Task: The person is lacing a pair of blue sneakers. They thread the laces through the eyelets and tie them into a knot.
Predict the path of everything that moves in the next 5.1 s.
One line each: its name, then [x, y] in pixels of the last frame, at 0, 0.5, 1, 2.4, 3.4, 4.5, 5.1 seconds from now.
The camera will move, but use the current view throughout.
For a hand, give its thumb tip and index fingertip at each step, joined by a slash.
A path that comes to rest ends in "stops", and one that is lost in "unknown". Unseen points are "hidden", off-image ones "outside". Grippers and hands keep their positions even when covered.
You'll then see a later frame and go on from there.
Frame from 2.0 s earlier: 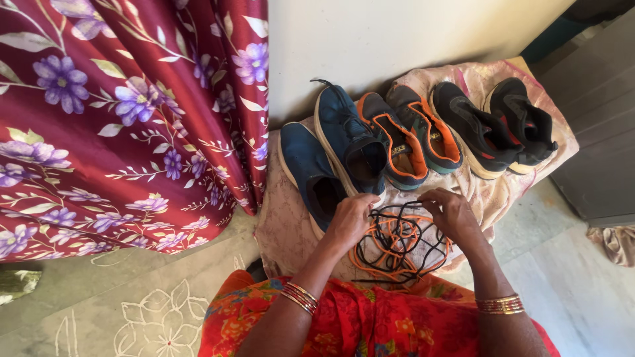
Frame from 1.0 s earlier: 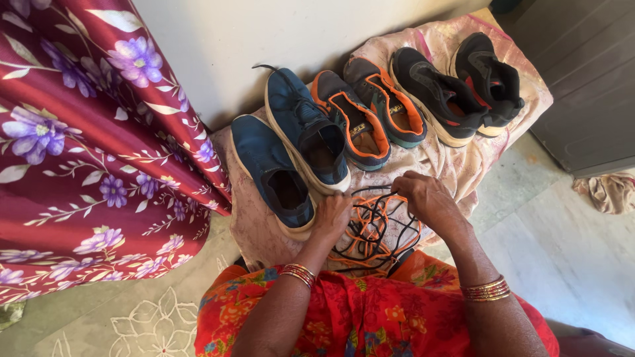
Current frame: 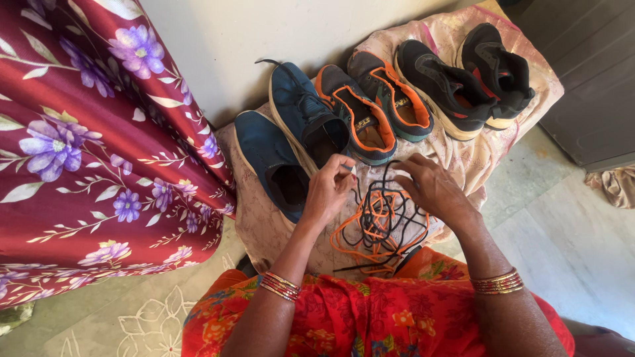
dark navy shoelace: [375, 198] [367, 190] [342, 179] [262, 160] [335, 175] [307, 160] [358, 219]
left hand: [353, 177]/[352, 164] [354, 166]/[354, 154] [278, 158]/[276, 144] [41, 166]/[30, 159] [290, 154]/[294, 151] [206, 153]/[205, 145] [363, 210]/[368, 204]
right hand: [396, 180]/[394, 166] [369, 197]/[367, 191] [381, 202]/[375, 190] [411, 170]/[410, 172] [367, 197]/[368, 196] [413, 159]/[407, 155] [420, 170]/[416, 165]

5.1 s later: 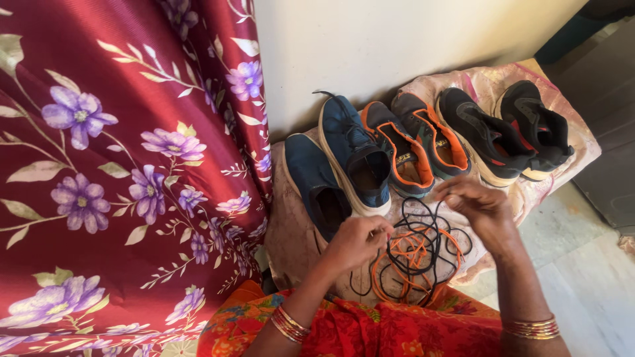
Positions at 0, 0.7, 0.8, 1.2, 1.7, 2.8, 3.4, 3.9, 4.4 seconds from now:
blue sneaker with white sole, unlaced: [317, 186] [317, 186] [317, 186] [317, 186] [317, 186] [317, 186] [303, 195] [298, 201] [304, 210]
dark navy shoelace: [382, 243] [387, 239] [385, 240] [361, 247] [357, 251] [346, 255] [336, 261] [352, 273] [353, 269]
left hand: [388, 235]/[393, 229] [396, 222]/[404, 215] [390, 211]/[397, 211] [310, 171]/[320, 168] [331, 175]/[344, 176] [337, 212]/[346, 212] [290, 204]/[295, 197] [324, 218]/[327, 217] [321, 212]/[320, 197]
right hand: [447, 202]/[443, 197] [400, 216]/[393, 209] [399, 214]/[392, 205] [411, 205]/[408, 194] [392, 216]/[389, 209] [364, 203]/[351, 203] [335, 200]/[341, 194] [329, 218]/[329, 214] [502, 285]/[507, 281]

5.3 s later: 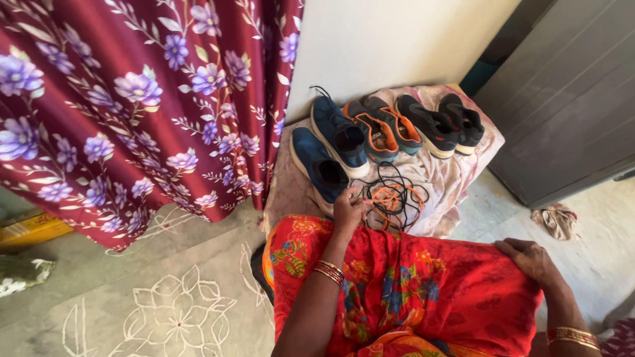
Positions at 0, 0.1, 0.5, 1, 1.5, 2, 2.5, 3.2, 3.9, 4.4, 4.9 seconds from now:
blue sneaker with white sole, unlaced: [320, 167] [320, 167] [320, 167] [320, 167] [320, 167] [320, 167] [326, 149] [341, 138] [344, 140] [329, 169] [325, 163]
dark navy shoelace: [361, 203] [360, 201] [357, 194] [356, 197] [351, 201] [363, 231] [356, 226] [369, 206] [372, 203] [368, 210] [364, 206]
left hand: [362, 199]/[361, 188] [361, 196]/[360, 189] [354, 191]/[357, 187] [354, 190]/[358, 192] [348, 197]/[351, 199] [327, 176]/[329, 176] [335, 187]/[338, 182] [354, 180]/[355, 187] [350, 180]/[352, 186] [338, 179]/[336, 174] [350, 174]/[340, 161]
right hand: [501, 244]/[500, 244] [500, 245]/[501, 245] [488, 239]/[494, 237] [504, 246]/[500, 248] [491, 248]/[496, 253] [361, 200]/[366, 189] [345, 179]/[348, 180] [360, 183]/[360, 179] [358, 181]/[359, 171] [351, 183]/[350, 181] [352, 174]/[345, 175]

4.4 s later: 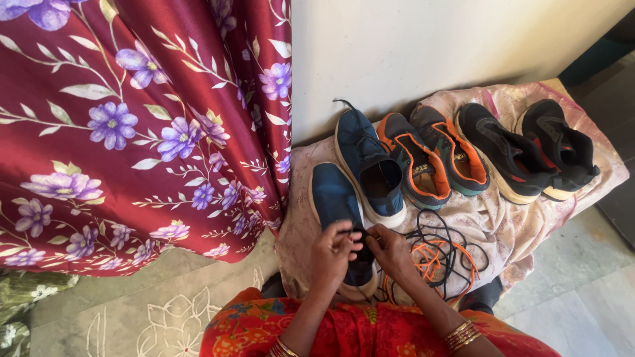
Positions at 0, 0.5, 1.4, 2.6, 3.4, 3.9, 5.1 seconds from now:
blue sneaker with white sole, unlaced: [340, 220] [334, 214] [336, 226] [338, 208] [358, 209] [367, 209] [381, 220]
dark navy shoelace: [383, 286] [375, 285] [378, 264] [367, 278] [372, 283] [374, 284] [376, 278]
left hand: [350, 235]/[349, 224] [365, 237]/[355, 214] [335, 220]/[346, 208] [352, 216]/[354, 213] [375, 239]/[375, 225] [374, 247]/[378, 221] [381, 230]/[379, 219]
right hand: [368, 237]/[368, 232] [367, 236]/[359, 232] [390, 229]/[386, 233] [370, 241]/[373, 236] [376, 237]/[368, 244] [384, 238]/[381, 245] [387, 234]/[383, 233]

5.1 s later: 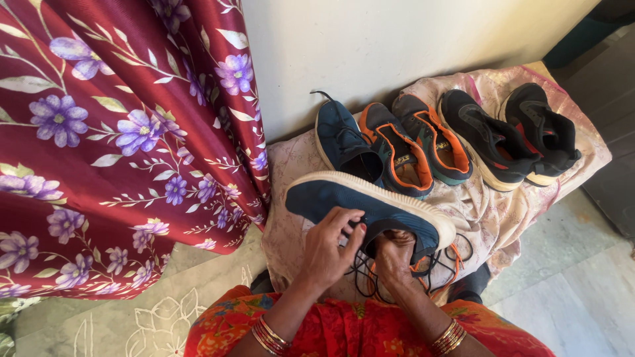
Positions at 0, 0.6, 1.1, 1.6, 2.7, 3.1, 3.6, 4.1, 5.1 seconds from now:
blue sneaker with white sole, unlaced: [365, 213] [321, 219] [322, 217] stops
dark navy shoelace: [362, 273] [348, 258] [314, 215] [299, 209] [302, 219] [317, 226] [338, 240] [351, 245] [371, 250]
left hand: [364, 225]/[362, 213] [326, 193]/[327, 198] [271, 164]/[272, 156] [201, 179]/[200, 176] [146, 221]/[143, 210] [161, 206]/[161, 201] [286, 167]/[291, 163] [325, 172]/[326, 167] [390, 227]/[394, 220]
right hand: [374, 227]/[369, 226] [356, 219]/[343, 217] [351, 227]/[342, 211] [358, 233]/[347, 221] [376, 248]/[380, 245] [465, 217]/[451, 216] [419, 239]/[414, 233] [451, 239]/[451, 236] [395, 232]/[390, 224]

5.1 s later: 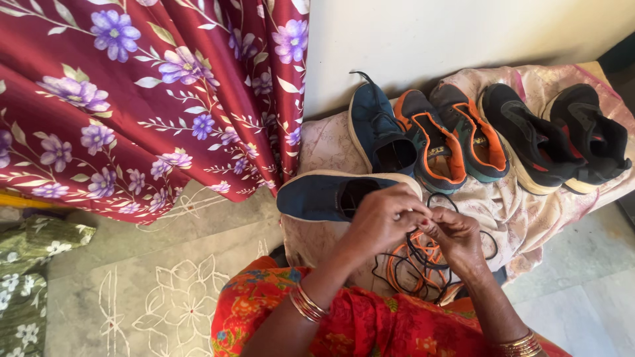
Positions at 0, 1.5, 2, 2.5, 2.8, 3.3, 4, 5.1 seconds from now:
dark navy shoelace: [397, 238] [379, 208] [399, 230] [440, 251] [452, 286] [406, 305] [374, 310] [363, 266]
left hand: [421, 216]/[427, 209] [342, 138]/[347, 131] [370, 183]/[376, 172] [377, 233]/[377, 227] [377, 261]/[379, 239] outside [346, 206]/[328, 186] [331, 189]/[337, 184]
right hand: [422, 224]/[417, 215] [447, 238]/[440, 237] [602, 209]/[587, 207] outside outside [596, 328]/[592, 315] [606, 347]/[593, 342] [469, 236]/[463, 229]

